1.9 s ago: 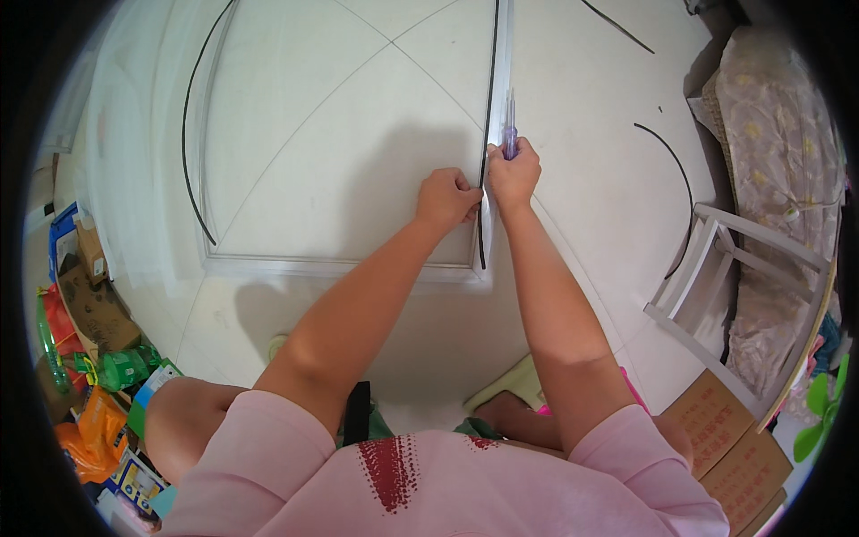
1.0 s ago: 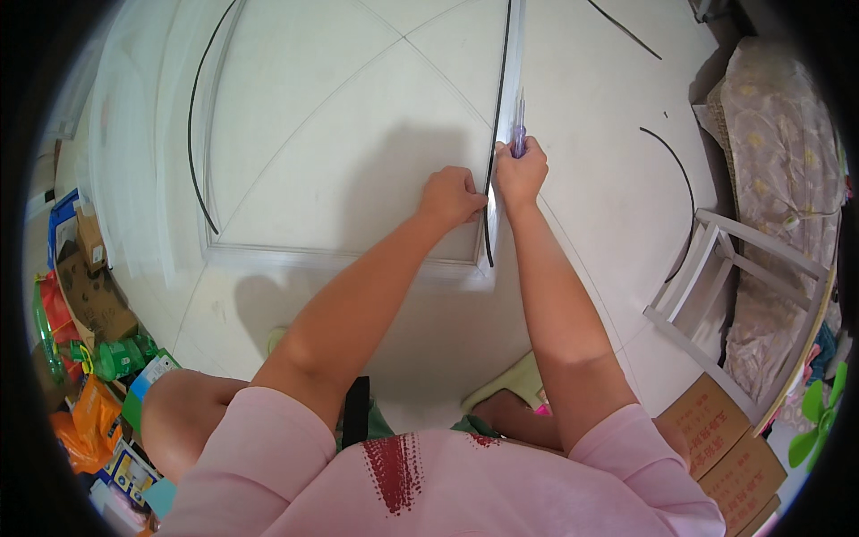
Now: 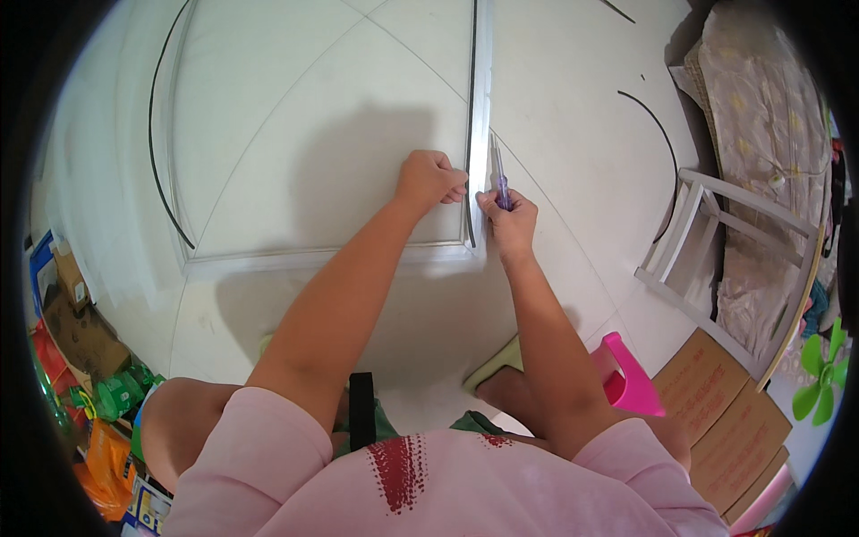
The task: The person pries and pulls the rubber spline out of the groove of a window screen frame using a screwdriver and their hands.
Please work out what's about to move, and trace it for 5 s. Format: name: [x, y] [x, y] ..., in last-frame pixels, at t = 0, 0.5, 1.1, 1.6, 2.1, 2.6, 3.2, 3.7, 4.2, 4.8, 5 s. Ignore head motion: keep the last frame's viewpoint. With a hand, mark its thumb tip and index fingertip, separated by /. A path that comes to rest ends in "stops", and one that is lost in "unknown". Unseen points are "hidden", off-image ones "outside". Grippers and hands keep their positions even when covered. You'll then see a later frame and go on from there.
purple-handled screwdriver: [501, 181] [494, 184] [496, 187] [508, 173] [506, 178] [503, 177] [524, 164] [508, 171] stops
left hand: [466, 176]/[451, 181] [459, 178]/[447, 181] [460, 217]/[439, 216] [452, 261]/[467, 216] [447, 242]/[464, 227] [444, 243]/[459, 235] [441, 245]/[461, 240] [455, 231]/[458, 224] [469, 163]/[463, 167] [468, 167]/[460, 169] [466, 173]/[459, 173]

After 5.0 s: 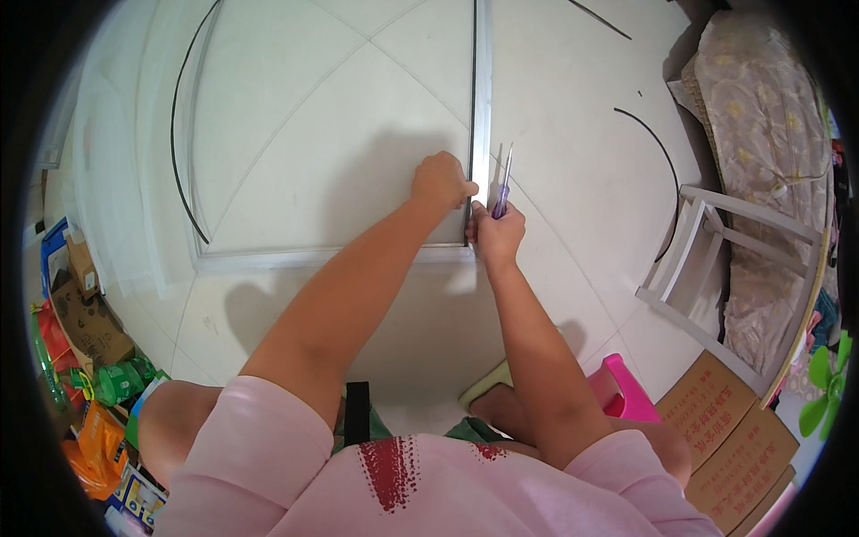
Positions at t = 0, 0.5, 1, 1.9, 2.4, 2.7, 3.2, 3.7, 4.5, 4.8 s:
left hand: [467, 190]/[460, 190] [471, 177]/[464, 180] [466, 171]/[455, 172] [471, 174]/[462, 176] [454, 183]/[463, 160] [452, 183]/[467, 165] [456, 180]/[457, 177] [466, 192]/[462, 195] [465, 200]/[459, 200] [468, 203]/[461, 203]

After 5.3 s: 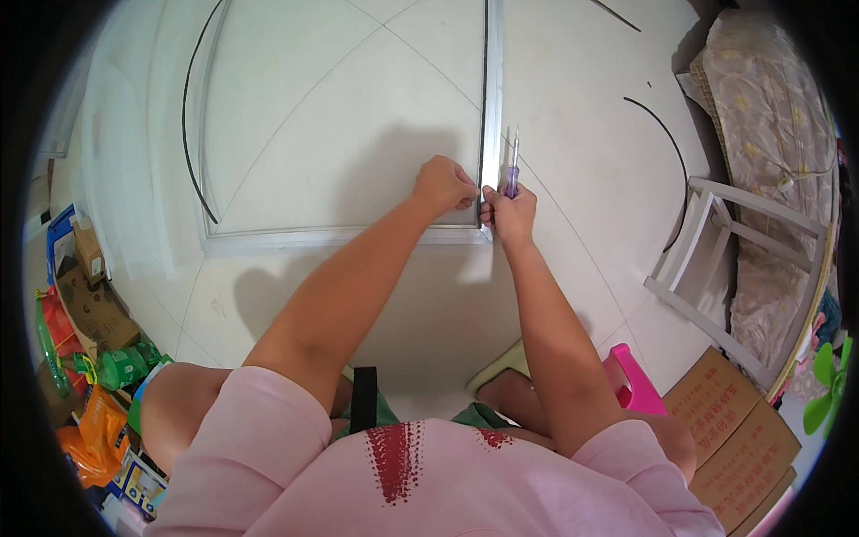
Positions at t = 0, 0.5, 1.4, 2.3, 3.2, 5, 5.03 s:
purple-handled screwdriver: [513, 173] [512, 174] [511, 172] [509, 161] [506, 185] stops
left hand: [473, 192]/[467, 194] [472, 198]/[462, 200] [471, 203]/[462, 206] [470, 201]/[462, 202] [472, 209]/[457, 205] [470, 229]/[474, 220] [469, 228]/[474, 221]
right hand: [486, 189]/[492, 196] [485, 190]/[490, 197] [485, 187]/[493, 195] [483, 179]/[490, 186] [482, 206]/[497, 215] [488, 209]/[498, 213] [488, 213]/[498, 217]

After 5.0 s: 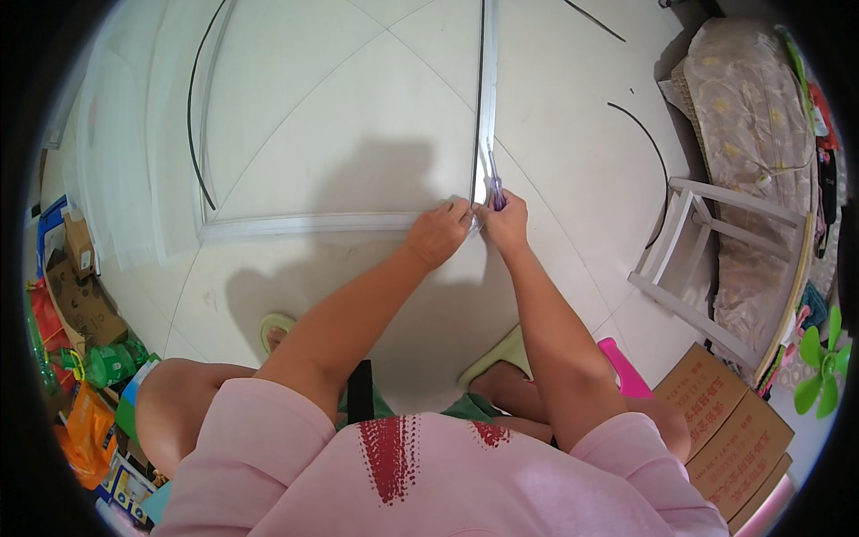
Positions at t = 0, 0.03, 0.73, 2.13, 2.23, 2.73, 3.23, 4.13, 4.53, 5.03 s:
purple-handled screwdriver: [495, 185] [494, 186] [506, 192] [501, 137] [499, 134] [498, 135] [497, 135] [486, 144] stops
left hand: [461, 222]/[466, 215] [461, 222]/[465, 215] [453, 226]/[467, 211] [479, 153]/[462, 156] [478, 146]/[464, 151] [474, 140]/[464, 148] [477, 149]/[461, 148] [457, 240]/[467, 210] [462, 243]/[466, 218] [455, 230]/[466, 220]
right hand: [478, 204]/[488, 208] [478, 208]/[488, 212] [482, 209]/[497, 218] [483, 149]/[494, 159] [482, 148]/[494, 157] [480, 147]/[491, 157] [482, 150]/[492, 155] [482, 166]/[488, 139] stops

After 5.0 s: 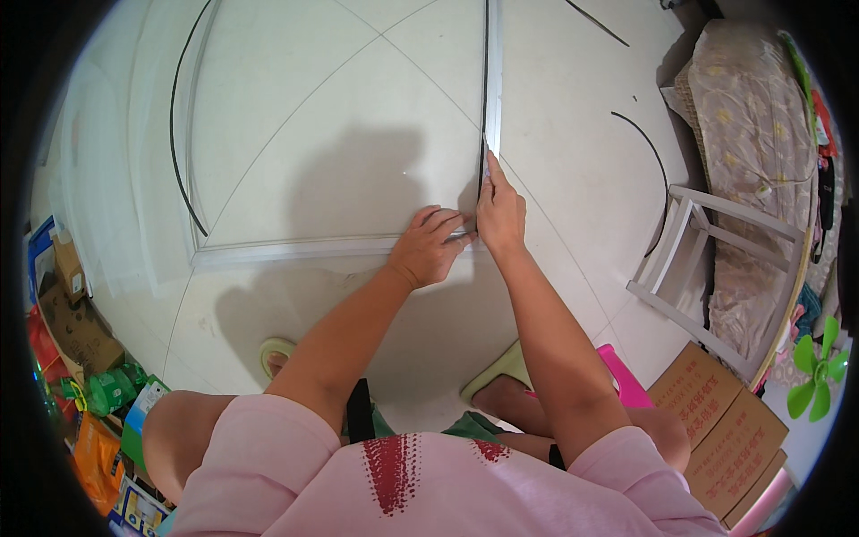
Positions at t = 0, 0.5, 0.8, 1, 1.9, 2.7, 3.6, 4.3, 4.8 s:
purple-handled screwdriver: [486, 160] [485, 165] [482, 191] [479, 209] [478, 260] [475, 257] [422, 213] [436, 192] [473, 278]
black rubber spline: [485, 91] [485, 94] [484, 94] [483, 95] [481, 91] [583, 71] stops
aluminum window screen frame: [338, 86] [338, 86] [338, 86] [338, 86] [338, 86] [338, 86] [382, 31] [419, 83] [419, 83]
left hand: [457, 249]/[468, 239] [455, 246]/[463, 240] [454, 244]/[457, 240] [454, 245]/[459, 234] [455, 243]/[458, 234] [449, 244]/[453, 236] [266, 232]/[252, 232] [320, 328]/[337, 274] [325, 316]/[327, 311]
right hand: [489, 180]/[491, 155] [485, 186]/[487, 159] [482, 215]/[486, 188] [481, 239]/[485, 209] [478, 289]/[483, 256] [474, 283]/[477, 250] [416, 229]/[425, 225] [415, 206]/[420, 192] [448, 272]/[448, 283]

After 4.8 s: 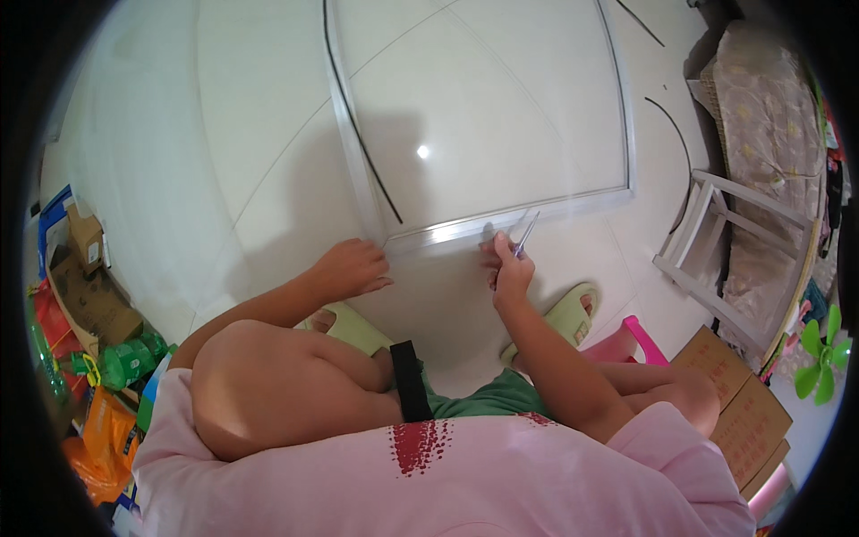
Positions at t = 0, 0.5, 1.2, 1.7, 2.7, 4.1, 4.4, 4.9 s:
purple-handled screwdriver: [525, 239] [508, 232] [501, 221] [505, 160] [490, 194] [450, 223] [451, 220] [474, 201]
aluminum window screen frame: [475, 60] [483, 60] [492, 52] [493, 41] [497, 56] stops
left hand: [379, 271]/[381, 266] [377, 190]/[353, 201] [385, 174]/[367, 192] [388, 175]/[369, 194] [385, 186]/[370, 194] [376, 189]/[360, 203] [378, 190]/[364, 166] [378, 192]/[398, 164]
right hand: [503, 232]/[500, 244] [472, 223]/[478, 232] [475, 225]/[479, 236] [490, 165]/[498, 166] [476, 198]/[481, 206] [435, 228]/[448, 229] [443, 230]/[457, 229] [452, 213]/[468, 219]

